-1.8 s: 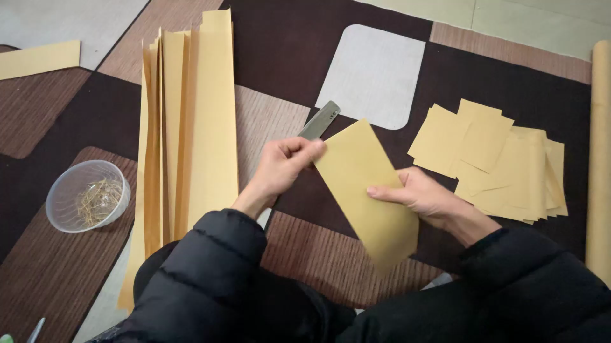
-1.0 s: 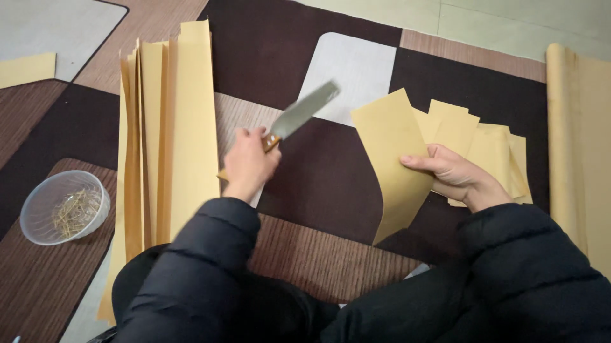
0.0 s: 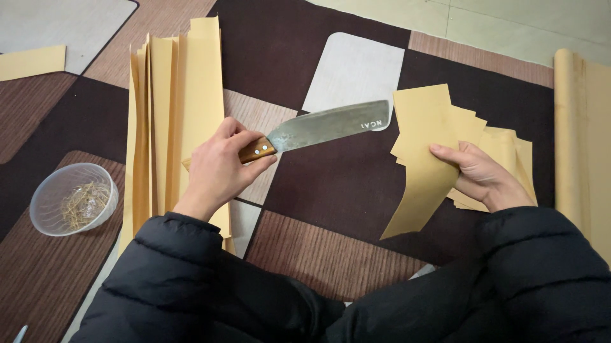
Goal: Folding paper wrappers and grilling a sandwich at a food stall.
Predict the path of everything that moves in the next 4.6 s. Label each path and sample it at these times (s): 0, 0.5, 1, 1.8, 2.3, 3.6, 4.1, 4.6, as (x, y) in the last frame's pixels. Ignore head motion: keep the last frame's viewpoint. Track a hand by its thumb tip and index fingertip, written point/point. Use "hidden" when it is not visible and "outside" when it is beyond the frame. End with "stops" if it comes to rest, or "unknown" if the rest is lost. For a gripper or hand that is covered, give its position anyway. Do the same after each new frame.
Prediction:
wooden-handled knife: (291, 137) (295, 139) (294, 138) (291, 138) (291, 136) (295, 138) (337, 142) (329, 137)
yellow paper strip: (423, 155) (422, 156) (420, 153) (419, 150) (418, 148) (413, 148) (385, 159) (388, 159)
left hand: (271, 157)/(259, 143) (276, 159)/(265, 144) (275, 158)/(264, 143) (273, 159)/(262, 145) (274, 158)/(262, 147) (278, 160)/(266, 145) (319, 167)/(311, 145) (307, 164)/(301, 140)
right hand: (437, 151)/(426, 154) (434, 153)/(423, 155) (431, 149)/(420, 149) (431, 147)/(419, 148) (430, 145)/(419, 148) (422, 145)/(414, 147) (396, 162)/(395, 160) (399, 164)/(397, 161)

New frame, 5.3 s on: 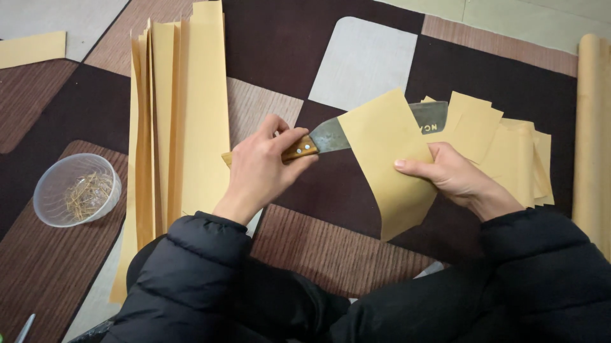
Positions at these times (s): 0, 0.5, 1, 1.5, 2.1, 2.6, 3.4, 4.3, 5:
wooden-handled knife: (333, 135) (323, 132) (334, 147) (349, 158) (335, 143) (318, 135) (326, 140) (335, 152) (340, 150)
yellow paper strip: (389, 160) (413, 153) (406, 180) (398, 178) (408, 164) (418, 161) (413, 166) (389, 176) (390, 186)
left hand: (310, 161)/(305, 135) (302, 151)/(297, 131) (310, 171)/(306, 146) (326, 180)/(325, 153) (311, 167)/(308, 142) (298, 160)/(291, 135) (305, 167)/(300, 141) (320, 174)/(317, 147) (321, 174)/(319, 147)
right hand: (400, 168)/(397, 161) (428, 163)/(422, 157) (416, 183)/(413, 178) (406, 184)/(405, 179) (418, 172)/(416, 166) (430, 168)/(426, 163) (425, 171)/(422, 167) (403, 185)/(400, 178) (402, 196)/(399, 190)

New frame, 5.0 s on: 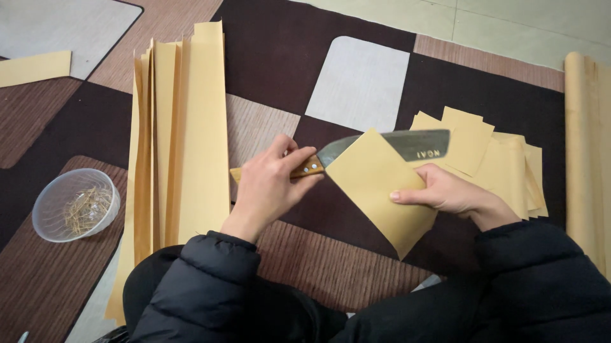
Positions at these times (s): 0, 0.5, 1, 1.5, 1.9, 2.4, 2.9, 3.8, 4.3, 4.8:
wooden-handled knife: (332, 155) (292, 134) (263, 168) (224, 105) stops
yellow paper strip: (384, 190) (392, 192) (393, 197) (410, 195) (372, 197) (296, 146) (299, 139) (291, 144) stops
yellow paper strip: hidden hidden hidden (362, 202) (301, 132) stops
left hand: (314, 180)/(312, 153) (284, 159)/(272, 141) (260, 186)/(247, 178) (308, 166)/(303, 156) (339, 172)/(331, 179) (237, 128)/(241, 131) (259, 120)/(264, 94) (314, 166)/(306, 139) (278, 152)/(266, 127) (274, 153)/(264, 130)
right hand: (395, 200)/(393, 194) (398, 196)/(395, 184) (391, 187)/(394, 186) (413, 158)/(411, 129) (366, 167)/(366, 179) (361, 180)/(362, 176) (337, 146)/(339, 145) (318, 142)/(325, 147) (324, 146)/(325, 153) (322, 148)/(324, 155)

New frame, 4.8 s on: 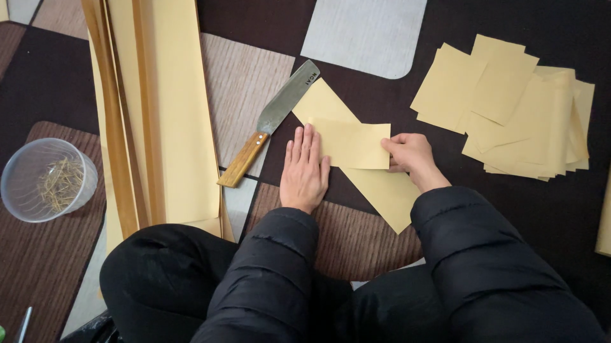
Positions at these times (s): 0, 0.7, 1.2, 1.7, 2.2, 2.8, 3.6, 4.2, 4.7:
yellow paper strip: (350, 144) (351, 145) (350, 145) (351, 147) (352, 145) (362, 152) (372, 150) (374, 156) (376, 156)
left hand: (328, 157)/(316, 131) (326, 157)/(317, 132) (326, 158)/(317, 133) (327, 159)/(318, 134) (326, 158)/(317, 133) (343, 166)/(331, 141) (341, 173)/(335, 142) (350, 199)/(336, 167) (348, 203)/(338, 168)
right hand: (384, 140)/(387, 146) (385, 139)/(387, 145) (385, 138)/(386, 143) (384, 141)/(386, 146) (386, 138)/(388, 144) (399, 144)/(406, 135) (340, 154)/(334, 137) (348, 163)/(343, 140) (345, 167)/(338, 142)

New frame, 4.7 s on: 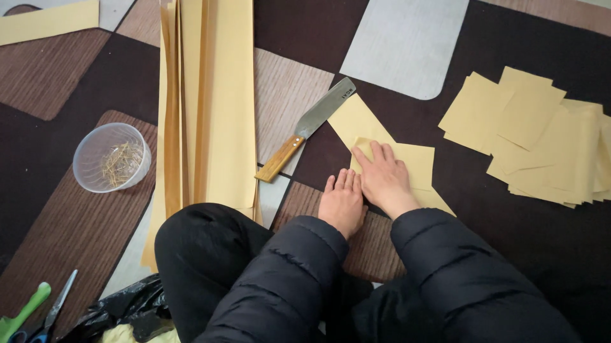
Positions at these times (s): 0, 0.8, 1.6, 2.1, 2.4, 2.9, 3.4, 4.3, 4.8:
wooden-handled knife: (307, 128) (307, 128) (307, 128) (307, 128) (307, 128) (307, 128) (307, 128) (318, 153) (300, 139)
yellow paper strip: (394, 164) (405, 172) (406, 186) (403, 223) (403, 226) (438, 211) (452, 220) (488, 160) (489, 160)
yellow paper strip: (363, 127) (369, 127) (389, 187) (397, 236) stops
left hand: (364, 210)/(355, 175) (376, 219)/(364, 183) (372, 212)/(367, 190) (378, 175)/(376, 176) (380, 181)/(377, 183) (382, 184)/(380, 185) (385, 204)/(384, 207) (313, 188)/(288, 167) (289, 160)/(277, 148)
right hand: (363, 174)/(357, 149) (371, 166)/(364, 143) (387, 163)/(393, 149) (372, 184)/(377, 177) (382, 184)/(386, 181) (434, 169)/(442, 164) (450, 220)/(449, 218) (494, 168)/(488, 170) (499, 168)/(486, 168)

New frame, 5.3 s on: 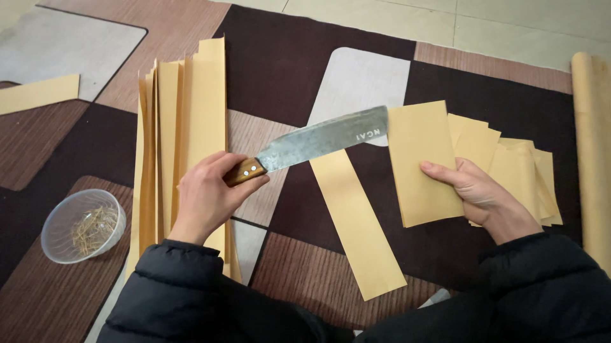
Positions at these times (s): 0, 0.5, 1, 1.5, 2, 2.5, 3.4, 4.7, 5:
wooden-handled knife: (284, 153) (286, 153) (298, 156) (333, 161) (322, 159) (335, 168) (341, 168) (334, 158) (352, 170)
yellow paper strip: (424, 163) (429, 156) (416, 163) (395, 179) (408, 180) (406, 182) (408, 188) (436, 183) (424, 189)
left hand: (265, 180)/(248, 165) (266, 178)/(249, 160) (278, 178)/(264, 161) (312, 181)/(300, 163) (296, 181)/(287, 160) (310, 188)/(301, 168) (320, 188)/(306, 170) (311, 179)/(299, 161) (330, 187)/(316, 169)
right hand: (428, 168)/(420, 172) (434, 161)/(424, 165) (419, 170)/(414, 173) (397, 186)/(401, 188) (411, 189)/(413, 189) (410, 191)/(411, 190) (413, 197)/(412, 192) (441, 190)/(438, 191) (428, 195)/(426, 193)

